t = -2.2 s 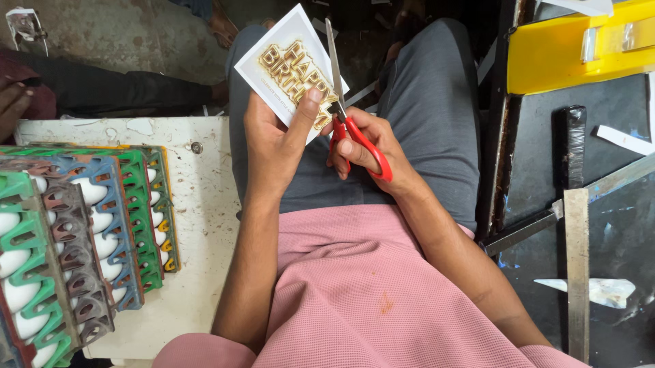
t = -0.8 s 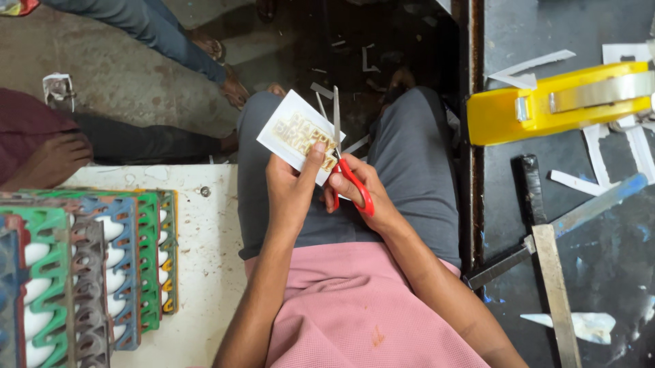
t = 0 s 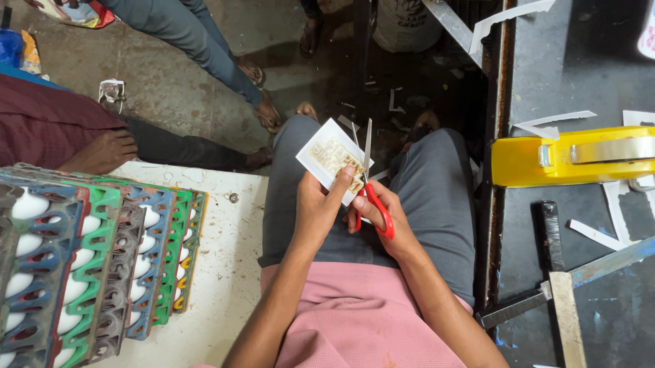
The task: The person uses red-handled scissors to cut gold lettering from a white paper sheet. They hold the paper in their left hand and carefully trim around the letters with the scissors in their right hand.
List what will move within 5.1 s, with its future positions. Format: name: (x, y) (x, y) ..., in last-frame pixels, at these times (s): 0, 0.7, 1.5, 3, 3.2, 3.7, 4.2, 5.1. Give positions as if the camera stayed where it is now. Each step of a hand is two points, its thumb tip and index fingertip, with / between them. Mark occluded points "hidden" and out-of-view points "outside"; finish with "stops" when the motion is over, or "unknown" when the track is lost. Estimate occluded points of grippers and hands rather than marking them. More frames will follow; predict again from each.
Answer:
left hand: (348, 169)/(347, 168) (348, 172)/(347, 172) (349, 173)/(347, 171) (349, 173)/(349, 172) (348, 173)/(348, 174) (349, 174)/(350, 172) (347, 175)/(351, 173) (334, 169)/(320, 148)

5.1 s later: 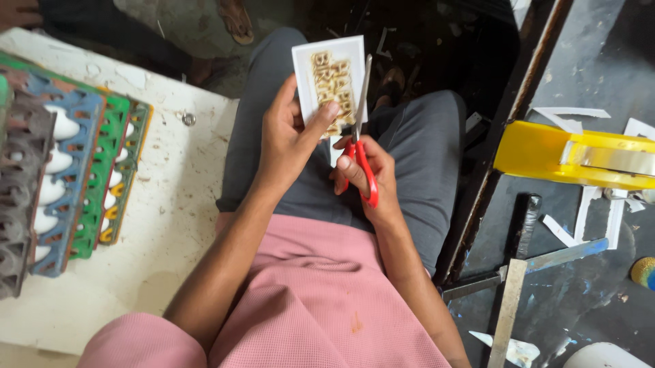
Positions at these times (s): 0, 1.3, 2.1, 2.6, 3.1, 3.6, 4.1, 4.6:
white paper with gold lettering: (330, 86) (343, 85) (286, 108) (366, 106) (357, 104) (352, 103) (351, 96) (346, 104)
red-handled scissors: (357, 141) (362, 141) (332, 170) (379, 158) (373, 154) (371, 152) (371, 148) (368, 157)
left hand: (331, 108)/(319, 75) (348, 102)/(339, 77) (297, 129)/(284, 107) (366, 124)/(361, 100) (356, 120)/(352, 91) (352, 118)/(349, 92) (352, 111)/(344, 80) (344, 104)/(326, 67)
right hand: (340, 158)/(338, 148) (344, 152)/(339, 149) (321, 183)/(307, 173) (362, 168)/(357, 162) (364, 163)/(352, 158) (361, 163)/(350, 158) (360, 160)/(349, 155) (352, 170)/(347, 166)

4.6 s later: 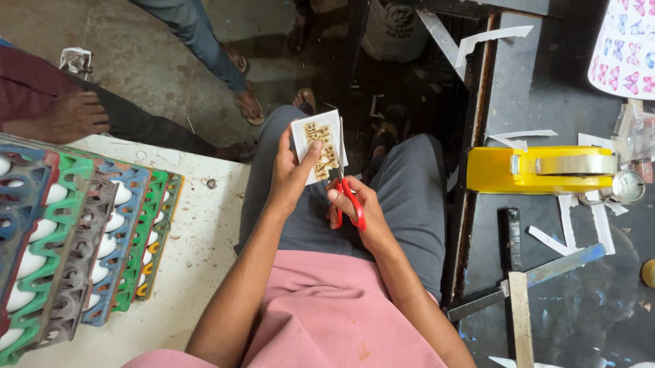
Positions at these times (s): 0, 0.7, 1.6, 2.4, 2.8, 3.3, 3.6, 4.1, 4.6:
white paper with gold lettering: (319, 145) (316, 148) (296, 136) (251, 55) (308, 163) (308, 156) (308, 154) (297, 149) (298, 147)
red-handled scissors: (343, 181) (344, 181) (410, 165) (374, 168) stops
left hand: (316, 143)/(300, 121) (312, 141)/(294, 117) (287, 128)/(282, 112) (227, 44)/outside (304, 155)/(264, 129) (305, 149)/(267, 126) (304, 148)/(276, 130) (290, 143)/(257, 126) (293, 141)/(268, 129)
right hand: (331, 192)/(328, 193) (333, 191)/(332, 190) (399, 162)/(387, 161) (371, 165)/(357, 168) stops

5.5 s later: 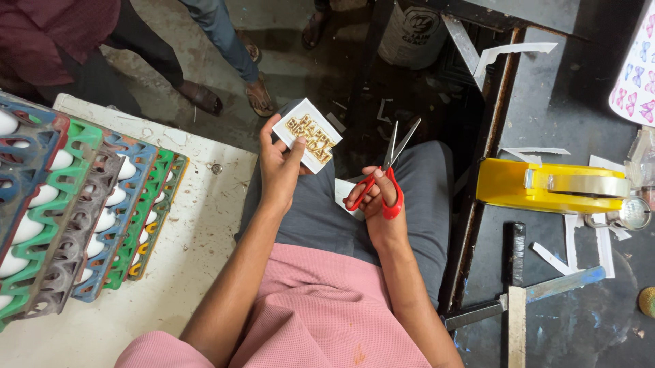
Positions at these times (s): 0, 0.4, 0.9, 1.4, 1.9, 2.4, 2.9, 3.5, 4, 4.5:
white paper with gold lettering: (308, 135) (309, 136) (292, 127) (290, 126) (311, 127) stops
red-handled scissors: (385, 172) (384, 171) (399, 170) (401, 169) (374, 170) (367, 169) (369, 167) (370, 169) (357, 172) (344, 176)
left hand: (301, 137)/(278, 116) (302, 138)/(279, 116) (287, 133)/(277, 120) (283, 132)/(279, 119) (303, 130)/(285, 115) (298, 132)/(288, 121) (298, 128)/(294, 117) (311, 131)/(295, 115) stops
right hand: (381, 171)/(364, 171) (380, 171)/(364, 171) (404, 171)/(377, 169) (406, 168)/(381, 166) (361, 176)/(355, 173) (355, 176)/(348, 175) (359, 174)/(351, 172) (360, 172)/(350, 172) (346, 182)/(340, 179) (331, 187)/(332, 183)

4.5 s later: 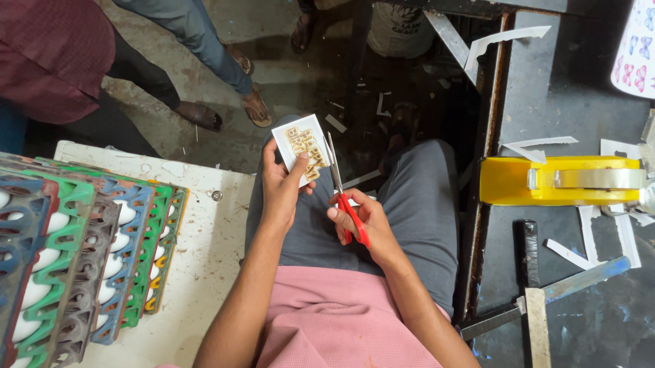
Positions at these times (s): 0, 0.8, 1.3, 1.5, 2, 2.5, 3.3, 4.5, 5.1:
white paper with gold lettering: (302, 148) (278, 142) (296, 144) (290, 140) (302, 140) (297, 138) (294, 142) (278, 140) (308, 149)
red-handled scissors: (341, 196) (323, 234) (351, 189) (344, 197) stops
left hand: (304, 155)/(286, 136) (278, 148)/(270, 137) (299, 150)/(286, 139) (294, 147)/(281, 137) (305, 149)/(292, 137) (302, 146)/(288, 137) (299, 150)/(283, 138) (279, 148)/(274, 143) (302, 156)/(304, 151)
right hand: (329, 210)/(330, 204) (327, 252)/(316, 243) (346, 197)/(339, 201) (334, 205)/(335, 210) (332, 206)/(332, 210) (329, 212)/(330, 211) (331, 213)/(328, 206) (331, 214)/(328, 210) (333, 209)/(329, 208)

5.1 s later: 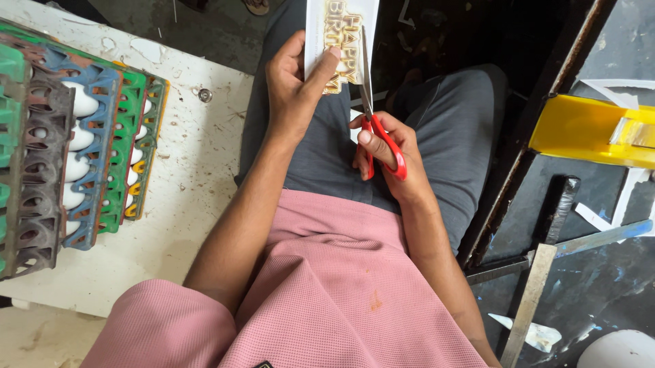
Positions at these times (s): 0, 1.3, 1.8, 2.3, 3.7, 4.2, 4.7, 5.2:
white paper with gold lettering: (342, 41) (357, 41) (368, 46) (376, 52) (378, 56) (379, 56) (390, 45) (398, 47)
red-handled scissors: (370, 118) (392, 113) (390, 114) (403, 109) (402, 109) (403, 109) (409, 114) (407, 117)
left hand: (333, 50)/(335, 44) (363, 57)/(361, 42) (371, 63)/(370, 50) (381, 73)/(378, 59) (380, 78)/(340, 10) (379, 76)/(343, 10) (384, 74)/outside (386, 78)/outside
right hand: (360, 133)/(352, 129) (380, 129)/(368, 122) (378, 129)/(367, 124) (388, 121)/(377, 116) (389, 119)/(379, 116) (389, 119)/(379, 115) (394, 133)/(382, 117) (389, 138)/(384, 117)

